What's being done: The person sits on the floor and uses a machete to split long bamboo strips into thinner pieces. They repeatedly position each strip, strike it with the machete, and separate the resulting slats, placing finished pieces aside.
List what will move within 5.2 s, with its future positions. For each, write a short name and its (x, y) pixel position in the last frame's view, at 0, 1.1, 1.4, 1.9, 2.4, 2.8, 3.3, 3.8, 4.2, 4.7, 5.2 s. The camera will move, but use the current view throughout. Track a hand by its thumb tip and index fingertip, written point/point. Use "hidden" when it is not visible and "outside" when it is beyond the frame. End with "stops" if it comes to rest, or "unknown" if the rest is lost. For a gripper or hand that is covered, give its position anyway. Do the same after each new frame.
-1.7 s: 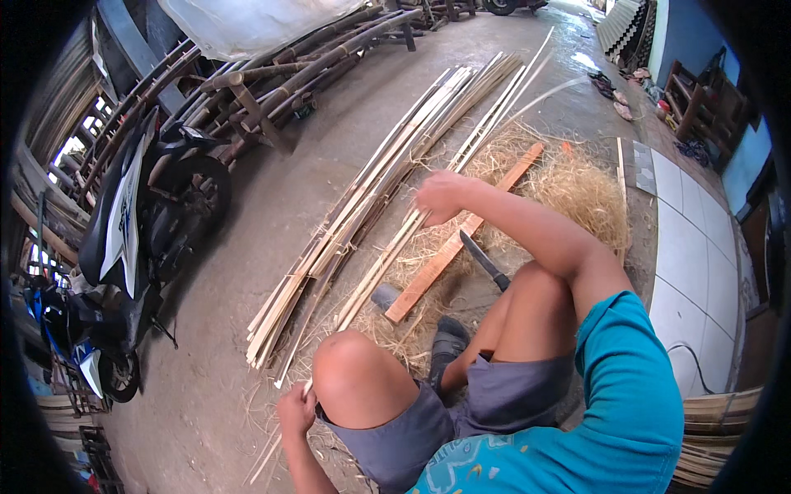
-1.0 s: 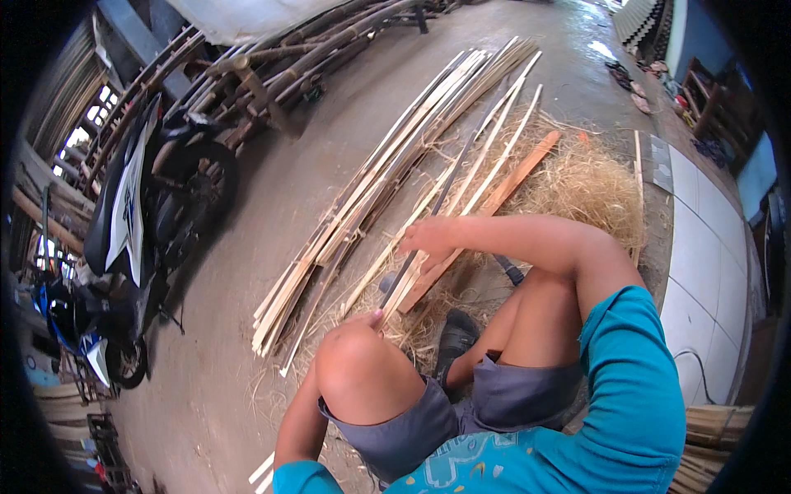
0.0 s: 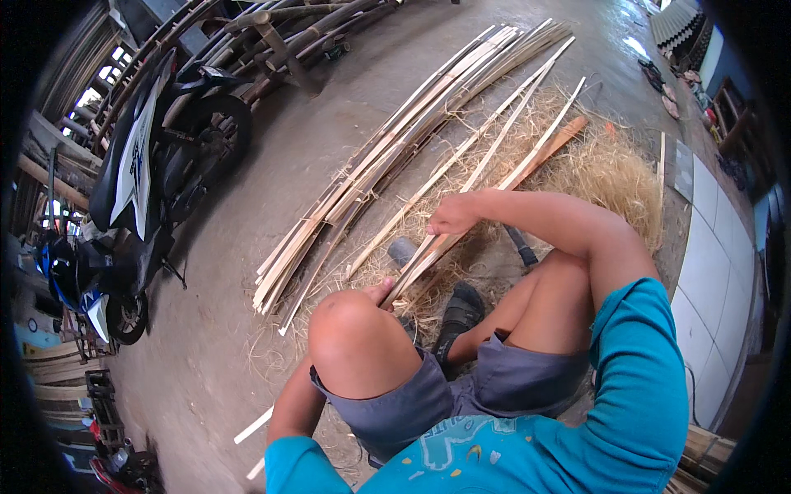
small bunch of long bamboo slats: (442, 235) (456, 218) (444, 202) (464, 207) (417, 243) (406, 248) (404, 246) (416, 238) (413, 239) (400, 257) (436, 213)
left hand: (393, 289)/(397, 300) (314, 332)/(307, 325) (312, 344)/(296, 334) (308, 344)/(300, 339) (358, 302)/(342, 293) (294, 338)/(264, 324) (276, 345)/(273, 342) (263, 352)/(261, 351) (229, 356)/(237, 353) (231, 343)/(253, 309) (331, 324)/(321, 323)
right hand: (430, 233)/(443, 230) (437, 239)/(441, 224) (440, 217)/(436, 204) (462, 215)/(462, 204) (401, 276)/(391, 254) (409, 255)/(410, 235) (413, 256)/(415, 234) (415, 255)/(418, 234) (411, 255)/(410, 238) (415, 264)/(408, 253) (400, 264)/(401, 247)

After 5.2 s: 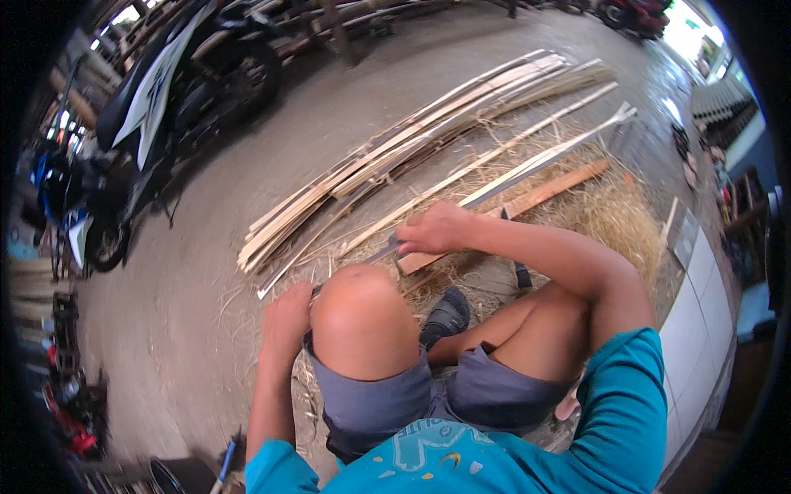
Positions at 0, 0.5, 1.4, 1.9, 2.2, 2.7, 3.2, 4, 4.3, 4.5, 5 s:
small bunch of long bamboo slats: (451, 212) (473, 199) (466, 214) (487, 218) (490, 221) (490, 222) (488, 223) (490, 225) (490, 226) (482, 223) (480, 218)
left hand: (321, 300)/(309, 296) (312, 307)/(308, 296) (298, 332)/(292, 328) (297, 340)/(288, 336) (304, 341)/(293, 333) (300, 338)/(292, 326) (301, 343)/(292, 330) (302, 344)/(291, 330) (308, 350)/(297, 337) (309, 349)/(297, 337) (370, 244)/(367, 233)
right hand: (403, 254)/(407, 237) (544, 145)/(566, 141) (484, 206)/(495, 211) (485, 209)/(488, 212) (485, 214)/(500, 218) (497, 223)/(482, 218) (495, 219)/(481, 218) (505, 212)/(482, 221) (493, 210)/(478, 216) (492, 206)/(477, 215) (483, 198)/(474, 216)

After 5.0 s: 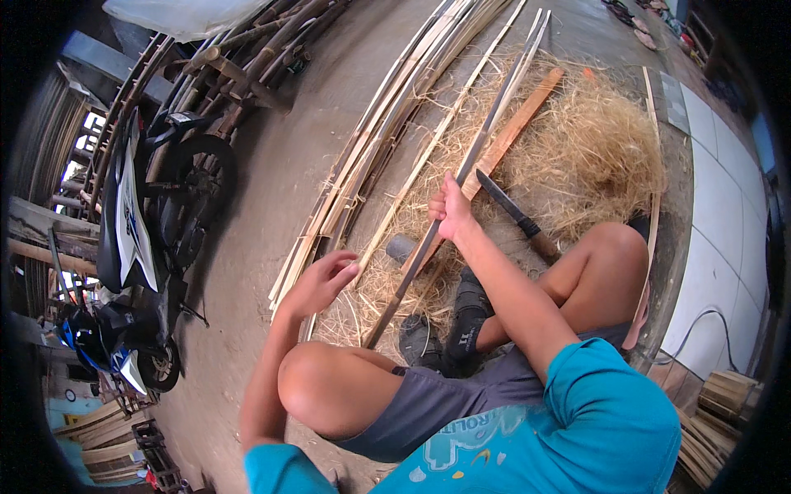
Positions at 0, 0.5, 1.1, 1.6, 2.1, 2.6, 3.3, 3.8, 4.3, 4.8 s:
small bunch of long bamboo slats: (454, 191) (452, 189) (441, 173) (435, 177) (440, 176) (431, 183) (443, 189) (433, 186) (438, 184) (439, 182)
thin bamboo tying strand: hidden hidden hidden hidden hidden (549, 141) (414, 232) (432, 240) (420, 232) (424, 217)
left hand: (356, 271)/(353, 261) (409, 253)/(411, 265) (409, 217)/(407, 238) (403, 219)/(403, 240) (411, 217)/(413, 236) (408, 223)/(415, 232) (418, 237)/(419, 245) (408, 225)/(407, 243) (414, 226)/(410, 243) (414, 220)/(413, 238)
right hand: (447, 171)/(447, 193) (446, 171)/(442, 190) (460, 144)/(466, 170) (571, 194)/(570, 188) (627, 145)/(627, 142) (539, 148)/(530, 148) (413, 233)/(415, 225) (437, 212)/(442, 201) (427, 230)/(433, 229) (440, 214)/(440, 222)

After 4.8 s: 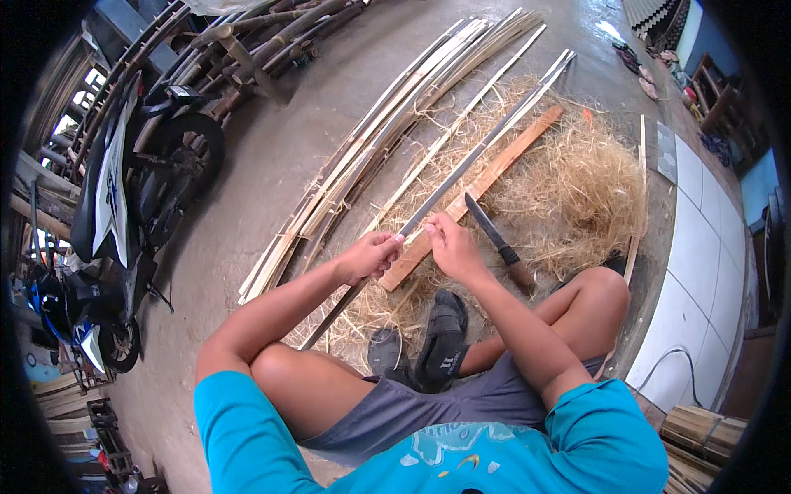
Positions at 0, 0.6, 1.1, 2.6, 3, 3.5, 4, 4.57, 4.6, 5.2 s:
small bunch of long bamboo slats: (433, 201) (438, 194) (439, 204) (476, 176) (452, 204) (457, 223) (463, 216) (454, 218) (455, 219) (449, 216)
thin bamboo tying strand: (413, 233) (404, 255) (391, 258) (426, 242) (424, 252) (426, 257) (438, 242) (433, 250) (435, 253) (425, 253)
left hand: (402, 235)/(398, 252) (400, 235)/(398, 254) (410, 228)/(412, 227) (430, 232)/(423, 230) (433, 237)/(418, 237) (424, 241)/(414, 239) (442, 235)/(439, 233) (437, 242)/(429, 248) (437, 242)/(430, 249) (438, 228)/(423, 234)
right hand: (429, 233)/(427, 241) (406, 265)/(408, 268) (389, 282)/(399, 279) (423, 254)/(428, 251) (423, 262)/(425, 259) (430, 263)/(431, 263) (407, 284)/(408, 283) (405, 292)/(407, 291) (406, 293)/(408, 292) (408, 284)/(413, 282)

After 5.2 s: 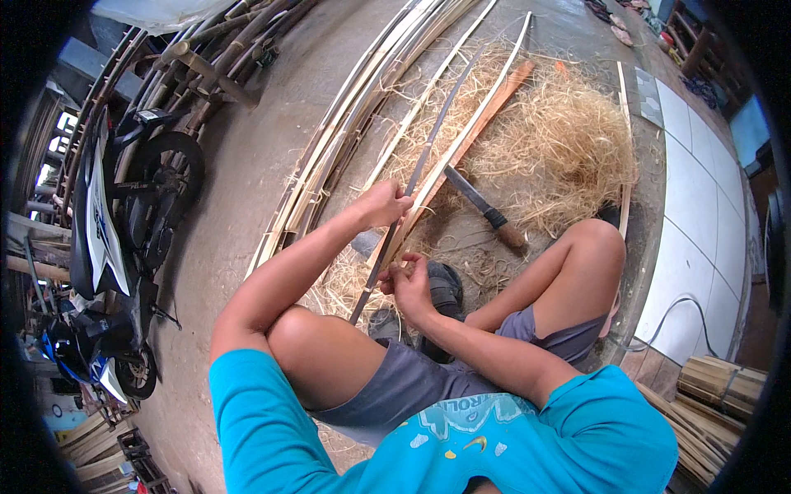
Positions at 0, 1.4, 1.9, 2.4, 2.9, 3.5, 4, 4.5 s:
small bunch of long bamboo slats: (424, 188) (413, 196) (427, 209) (402, 218) (370, 160) (317, 146) (331, 139) (331, 139)
long pale bamboo strip: (404, 127) (404, 127) (404, 127) (404, 127) (404, 127) (404, 127) (402, 134) (389, 110)
thin bamboo tying strand: (405, 228) (389, 250) (401, 251) (375, 244) (347, 236) (310, 197) stops
left hand: (414, 202)/(401, 210) (382, 235)/(390, 247) (386, 243)/(392, 257) (366, 255)/(370, 263) (315, 278)/(339, 299) (263, 242)/(268, 258) (320, 271)/(315, 269) (295, 241)/(293, 248)
right hand: (393, 262)/(399, 260) (390, 241)/(389, 245) (419, 203)/(413, 209) (398, 200)/(395, 207) (366, 139)/(361, 150) (391, 189)/(394, 184) (509, 207)/(513, 196) (516, 236)/(526, 220)

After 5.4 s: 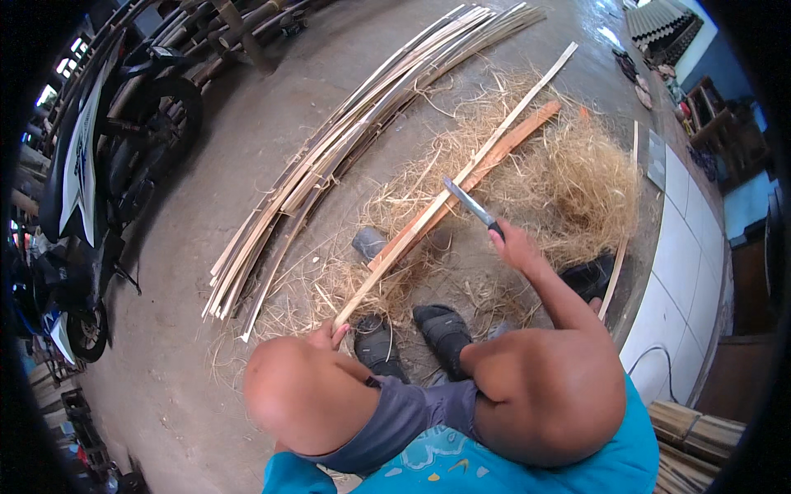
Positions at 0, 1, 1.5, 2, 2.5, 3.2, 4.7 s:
machete with wooden handle: (487, 219) (506, 205) (443, 279) (455, 250) (394, 288) (442, 260) (381, 345)
long pale bamboo strip: (460, 179) (421, 169) stops
long pale bamboo strip: hidden (390, 124) (483, 182) (467, 184) (469, 177) stops
left hand: (347, 333)/(333, 342) (330, 182)/(326, 184) (453, 209)/(441, 206) (474, 185)/(461, 183) (477, 176)/(471, 179) (476, 172)/(471, 177) (474, 180)/(476, 179)
right hand: (485, 245)/(488, 232) (491, 224)/(491, 220) (441, 294)/(442, 284) (455, 268)/(457, 259) (431, 308)/(428, 294) (446, 274)/(444, 278) (442, 320)/(442, 307)

